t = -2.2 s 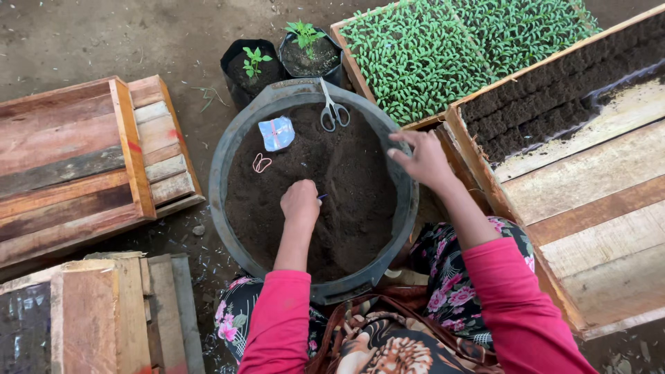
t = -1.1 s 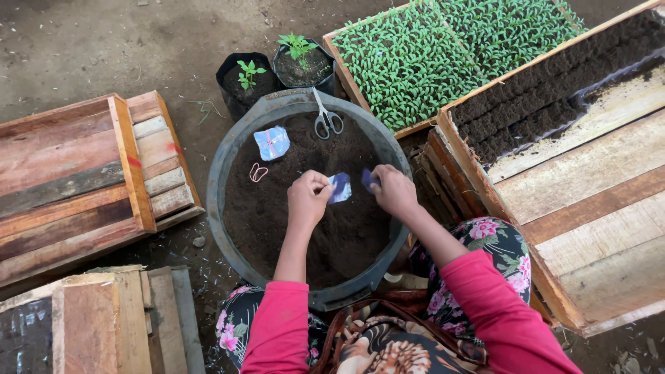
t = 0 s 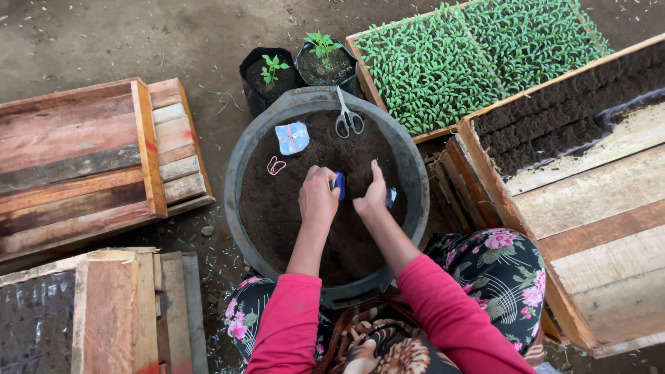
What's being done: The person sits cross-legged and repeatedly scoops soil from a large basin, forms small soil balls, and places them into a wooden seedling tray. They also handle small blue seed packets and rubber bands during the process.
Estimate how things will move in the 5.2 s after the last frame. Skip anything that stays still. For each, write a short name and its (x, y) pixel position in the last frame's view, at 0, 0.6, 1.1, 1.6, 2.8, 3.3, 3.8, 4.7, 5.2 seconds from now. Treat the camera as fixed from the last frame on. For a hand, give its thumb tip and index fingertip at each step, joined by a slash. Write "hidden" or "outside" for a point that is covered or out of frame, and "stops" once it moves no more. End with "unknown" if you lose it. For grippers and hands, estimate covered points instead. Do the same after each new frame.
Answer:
small clear plastic seedling bag: (339, 185) (343, 191) (347, 190) (348, 193) (359, 192) (452, 156) (612, 121) hidden hidden
small clear plastic seedling bag: (391, 196) (391, 196) (391, 196) (391, 196) (391, 196) (391, 196) (391, 196) (391, 196) (372, 191)
left hand: (336, 191)/(333, 180) (345, 199)/(338, 191) (338, 197)/(339, 186) (347, 205)/(343, 176) (361, 200)/(363, 175) (365, 205)/(365, 180) (361, 197)/(360, 180) (340, 186)/(343, 170) (350, 195)/(346, 178)
right hand: (372, 156)/(364, 158) (362, 140)/(350, 142) (354, 197)/(346, 193) (365, 192)/(360, 190) (366, 204)/(358, 178) (450, 170)/(452, 148) (616, 124)/(625, 121) (388, 183)/(386, 182) (375, 188)/(378, 184)

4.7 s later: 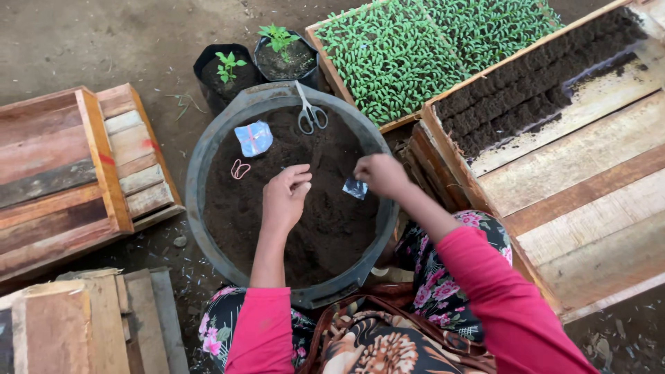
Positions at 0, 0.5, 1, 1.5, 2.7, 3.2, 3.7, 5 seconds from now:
small clear plastic seedling bag: (355, 187) (341, 185) (326, 186) (323, 180) (317, 201) (311, 193) (314, 193) (583, 90)
left hand: (306, 185)/(307, 168) (318, 192)/(312, 175) (319, 182)/(319, 180) (317, 176)/(321, 181) (313, 198)/(310, 188) (310, 197)/(305, 186) (306, 196)/(309, 182) (331, 198)/(328, 181)
right hand: (357, 175)/(355, 174) (345, 182)/(347, 178) (342, 175)/(343, 167) (330, 173)/(330, 172) (332, 139)/(320, 142) (322, 155)/(308, 156) (323, 195)/(317, 194) (574, 98)/(589, 89)

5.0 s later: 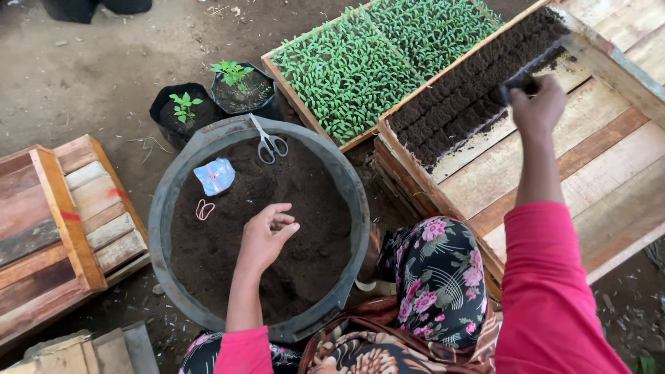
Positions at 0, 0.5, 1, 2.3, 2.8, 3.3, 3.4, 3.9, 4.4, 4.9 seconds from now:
banded bundle of pale blue plastic bags: (214, 177) (214, 177) (214, 177) (279, 191) (280, 200) (289, 195) (289, 195) (287, 197) (299, 181) (298, 179)
banded bundle of pale blue plastic bags: hidden hidden hidden hidden hidden (278, 205) (277, 204) (261, 199) (265, 204) (263, 204)
left hand: (295, 225)/(291, 208) (292, 226)/(289, 209) (279, 239)/(270, 217) (275, 211)/(259, 191) (296, 221)/(268, 187) (290, 225)/(271, 190) (289, 225)/(269, 191) (273, 214)/(250, 182) (267, 224)/(256, 191) (265, 220)/(254, 191)
right hand: (514, 94)/(525, 85) (523, 106)/(513, 87) (353, 111)/(351, 108) (280, 219)/(271, 181) (279, 227)/(266, 183) (285, 221)/(269, 181) (286, 220)/(268, 181) (295, 203)/(268, 191) (308, 184)/(286, 161) (305, 182)/(284, 159)

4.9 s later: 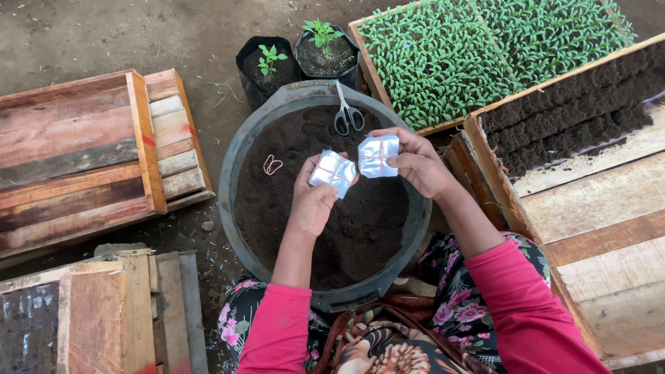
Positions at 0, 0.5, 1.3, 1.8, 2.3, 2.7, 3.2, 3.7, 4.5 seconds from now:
banded bundle of pale blue plastic bags: (378, 156) (373, 156) (372, 157) (376, 153) (365, 177) (374, 214) (396, 241) (363, 264) (393, 247)
banded bundle of pale blue plastic bags: (332, 172) (324, 172) (321, 167) (295, 132) (289, 139) stops
left hand: (338, 189)/(333, 158) (329, 171)/(320, 161) (328, 167)/(316, 157) (307, 137)/(284, 109) (361, 175)/(350, 156) (357, 203)/(358, 201) (370, 296)/(368, 287) (367, 285)/(350, 262) (364, 247)/(367, 231)
right hand: (389, 161)/(372, 133) (381, 159)/(369, 135) (379, 162)/(367, 136) (381, 156)/(375, 134) (371, 181)/(360, 162) (382, 217)/(374, 198) (405, 244)/(403, 224) (374, 267)/(369, 246) (400, 249)/(403, 234)

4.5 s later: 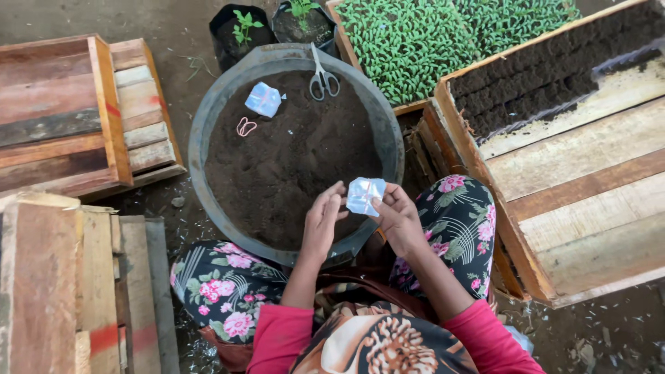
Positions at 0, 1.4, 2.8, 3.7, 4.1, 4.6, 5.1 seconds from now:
banded bundle of pale blue plastic bags: (365, 196) (356, 205) (325, 153) (348, 113) (329, 135) (341, 155) hidden
banded bundle of pale blue plastic bags: hidden hidden (318, 151) (254, 137) (236, 142) stops
left hand: (337, 196)/(341, 184) (363, 213)/(356, 202) (325, 156)/(324, 136) (256, 143)/(240, 124) (325, 138)/(327, 137) (342, 160)/(346, 156) (301, 146)/(339, 138)
right hand: (372, 199)/(375, 186) (367, 203)/(368, 193) (333, 140)/(334, 138) (358, 111)/(362, 115) (338, 133)/(342, 135) (338, 128)/(348, 148) (322, 148)/(332, 159)

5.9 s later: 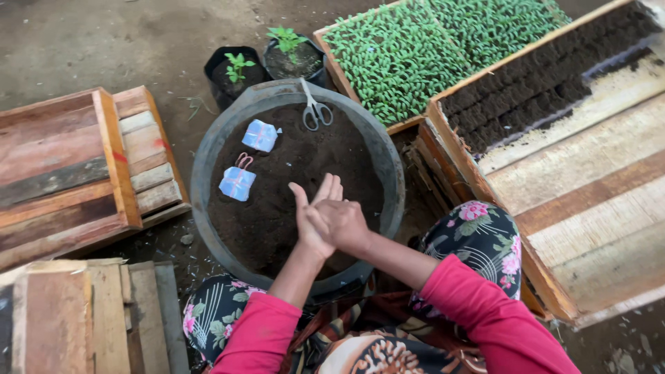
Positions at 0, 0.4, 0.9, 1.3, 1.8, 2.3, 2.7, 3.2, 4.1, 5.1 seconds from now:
banded bundle of pale blue plastic bags: hidden (318, 226) (323, 211) (327, 198) hidden hidden hidden (332, 211) (342, 194) (328, 190)
left hand: (289, 183)/(329, 173) (286, 184)/(327, 172) (295, 182)/(336, 169) (297, 184)/(337, 171) (291, 182)/(332, 170) (292, 182)/(332, 171) (293, 182)/(331, 171) (319, 180)/(344, 177) (345, 203)/(346, 201) (320, 188)/(325, 188)
right hand: (307, 210)/(318, 222) (313, 208)/(318, 218) (327, 178)/(335, 195) (327, 177)/(335, 195) (318, 208)/(327, 216) (317, 207)/(325, 223) (316, 205)/(322, 223) (330, 189)/(332, 210) (355, 167)/(341, 188) (333, 182)/(331, 178)

